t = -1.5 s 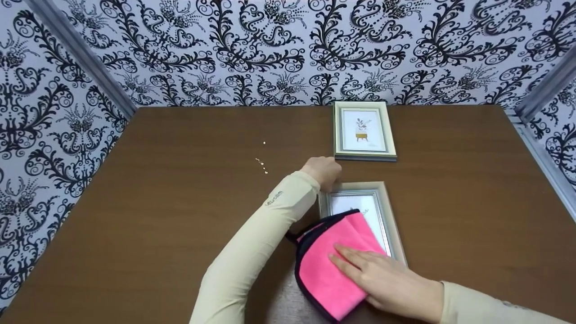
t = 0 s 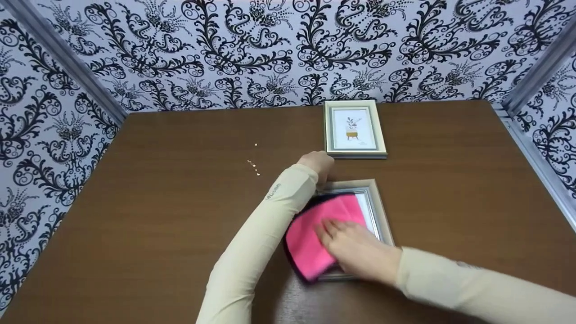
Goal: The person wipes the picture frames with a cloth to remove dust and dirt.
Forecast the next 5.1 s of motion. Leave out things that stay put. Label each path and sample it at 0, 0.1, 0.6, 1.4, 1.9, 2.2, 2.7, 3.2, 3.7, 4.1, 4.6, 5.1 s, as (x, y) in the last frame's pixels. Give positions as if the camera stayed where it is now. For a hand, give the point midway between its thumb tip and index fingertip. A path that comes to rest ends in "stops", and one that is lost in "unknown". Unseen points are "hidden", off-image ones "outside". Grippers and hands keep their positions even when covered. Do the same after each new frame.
pink cloth with black trim: (324, 234) (322, 219) (322, 233) (315, 226) (316, 245) (316, 254) (314, 232) (325, 251) (321, 196) (321, 203) (322, 206) (325, 194)
left hand: (322, 181) (323, 178) (325, 178) (327, 177) (328, 178) (328, 178) (326, 178) (315, 188) (328, 257) (341, 271) (342, 279) (334, 272)
right hand: (327, 241) (325, 228) (326, 245) (308, 239) (307, 260) (307, 271) (309, 247) (328, 257) (324, 205) (328, 215) (326, 215) (326, 205)

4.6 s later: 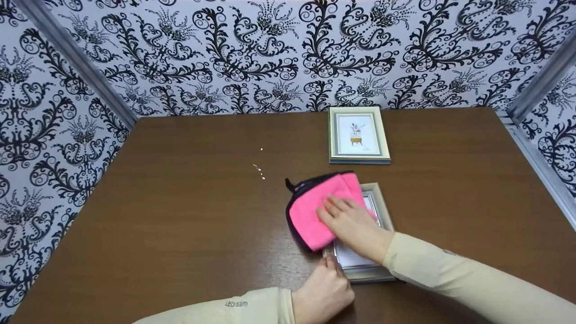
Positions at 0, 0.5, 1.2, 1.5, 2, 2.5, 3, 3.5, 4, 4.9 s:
pink cloth with black trim: (326, 210) (329, 198) (325, 190) (320, 198) (315, 212) (318, 198) (317, 220) (363, 190) (393, 188) (375, 215)
beige and gray picture frame: (358, 231) (358, 236) (357, 237) (357, 237) (356, 236) (357, 237) (356, 235) (348, 232) (315, 208) (271, 165)
left hand: (345, 282) (337, 276) (336, 286) (337, 287) (337, 288) (337, 286) (338, 289) (326, 279) (297, 255) (264, 201)
right hand: (329, 218) (330, 209) (325, 199) (320, 212) (316, 226) (319, 211) (326, 232) (380, 188) (407, 184) (376, 225)

